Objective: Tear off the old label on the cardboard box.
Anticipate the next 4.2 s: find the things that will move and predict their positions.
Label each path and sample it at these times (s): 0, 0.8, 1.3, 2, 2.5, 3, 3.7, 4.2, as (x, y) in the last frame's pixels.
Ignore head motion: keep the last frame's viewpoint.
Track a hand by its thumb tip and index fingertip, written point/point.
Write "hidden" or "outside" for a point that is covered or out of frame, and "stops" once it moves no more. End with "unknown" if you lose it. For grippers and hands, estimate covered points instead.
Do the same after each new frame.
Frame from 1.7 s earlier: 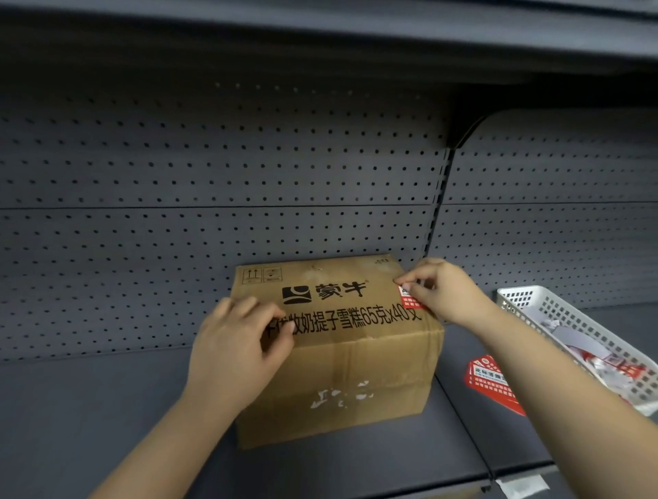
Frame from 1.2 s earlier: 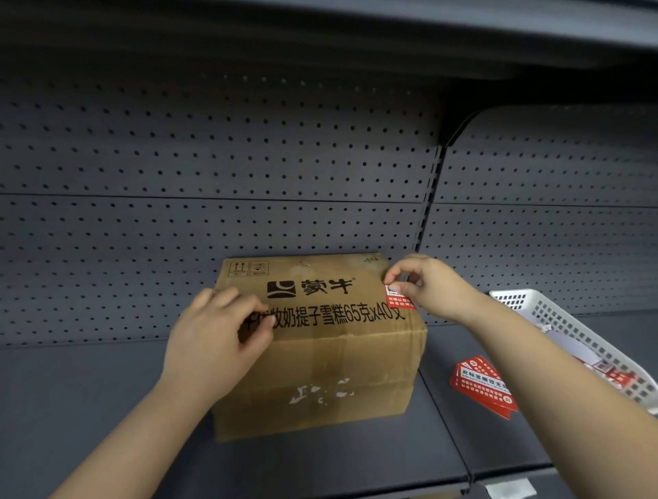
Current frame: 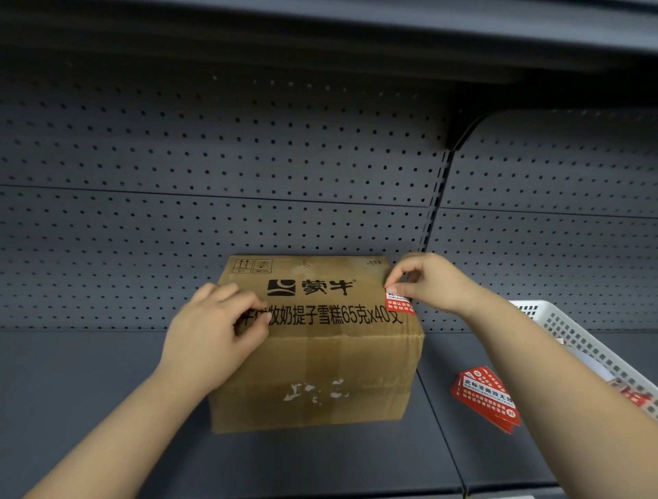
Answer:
old red-and-white label: (399, 301) (400, 299) (415, 302) (418, 295) (425, 302) (432, 312) (425, 304) (425, 311)
right hand: (387, 290)/(385, 290) (401, 291)/(391, 281) (421, 285)/(417, 292) (430, 287)/(414, 281) (426, 304)/(430, 316) (412, 312)/(399, 330) (423, 309)/(423, 336) (429, 307)/(417, 318)

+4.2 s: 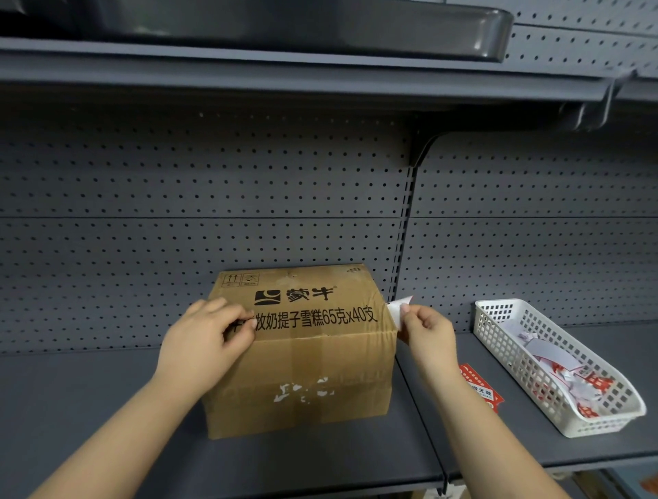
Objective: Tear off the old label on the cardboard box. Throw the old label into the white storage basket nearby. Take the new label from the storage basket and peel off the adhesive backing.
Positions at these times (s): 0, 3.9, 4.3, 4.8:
new red-and-white label: (480, 390) (471, 391) (477, 403) (479, 407)
left hand: (251, 321)/(249, 322) (264, 329)/(271, 312) (453, 408)/(472, 396) (464, 432)/(460, 401)
right hand: (403, 307)/(393, 318) (465, 405)/(471, 386) (471, 413)/(470, 391) (466, 424)/(470, 393)

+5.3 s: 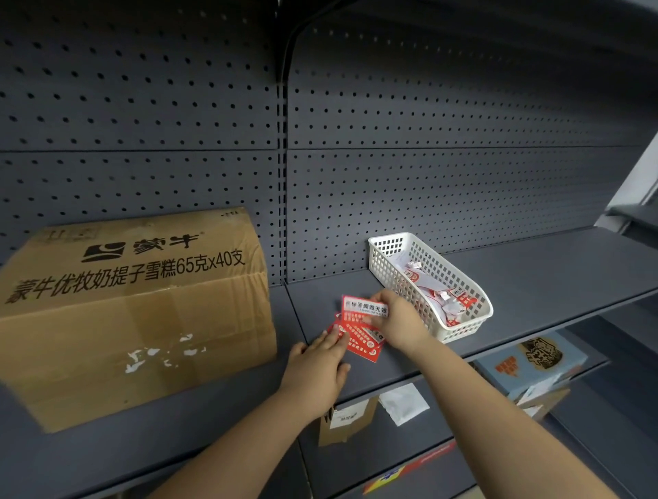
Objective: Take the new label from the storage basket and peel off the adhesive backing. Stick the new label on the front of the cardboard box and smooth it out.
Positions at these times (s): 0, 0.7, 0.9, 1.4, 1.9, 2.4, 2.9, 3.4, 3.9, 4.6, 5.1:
new red-and-white label: (364, 311) (363, 307) (363, 297) (332, 294) (353, 306) (387, 319) (465, 316) (577, 363) (599, 388) (318, 330) (196, 384)
white backing paper: hidden hidden hidden hidden hidden hidden (436, 314) (454, 302) (428, 278) hidden hidden
left hand: (348, 356)/(347, 324) (331, 314)/(335, 324) (330, 316)/(336, 322) (329, 318)/(346, 327) (359, 328)/(369, 321) (389, 343)/(390, 350) (403, 321)/(414, 333) (424, 295)/(434, 305) (412, 278)/(407, 272) (307, 319)/(318, 328) (180, 378)/(187, 374)
right hand: (367, 320)/(370, 306) (362, 308)/(378, 268) (358, 291)/(356, 281) (347, 310)/(337, 304) (365, 326)/(356, 311) (403, 338)/(390, 326) (488, 326)/(477, 334) (611, 391)/(601, 385) (626, 410)/(605, 408) (305, 359)/(308, 339) (235, 366)/(238, 377)

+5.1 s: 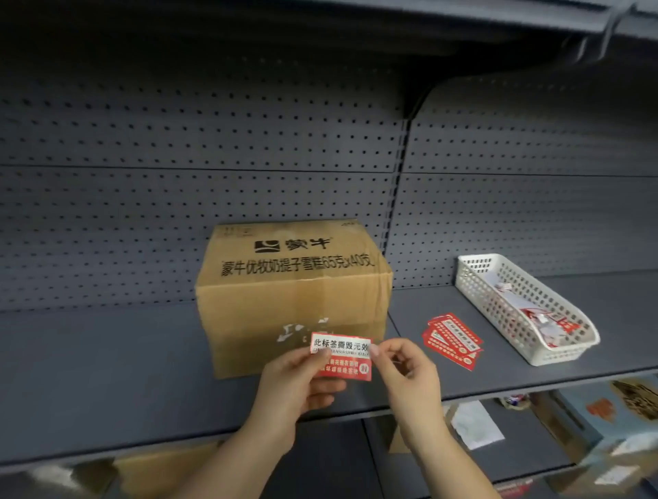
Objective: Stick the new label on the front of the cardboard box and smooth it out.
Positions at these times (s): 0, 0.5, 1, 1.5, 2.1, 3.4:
new red-and-white label: (341, 356) (307, 352) (308, 339) (307, 335) (303, 334) (299, 330)
left hand: (331, 349)/(333, 347) (289, 346)/(292, 345) (294, 333)/(286, 333) (292, 331)/(284, 337) (290, 328)/(283, 340) (272, 390)/(273, 346)
right hand: (370, 346)/(374, 356) (324, 345)/(326, 347) (325, 328)/(330, 332) (322, 326)/(329, 331) (318, 324)/(327, 333) (348, 369)/(328, 333)

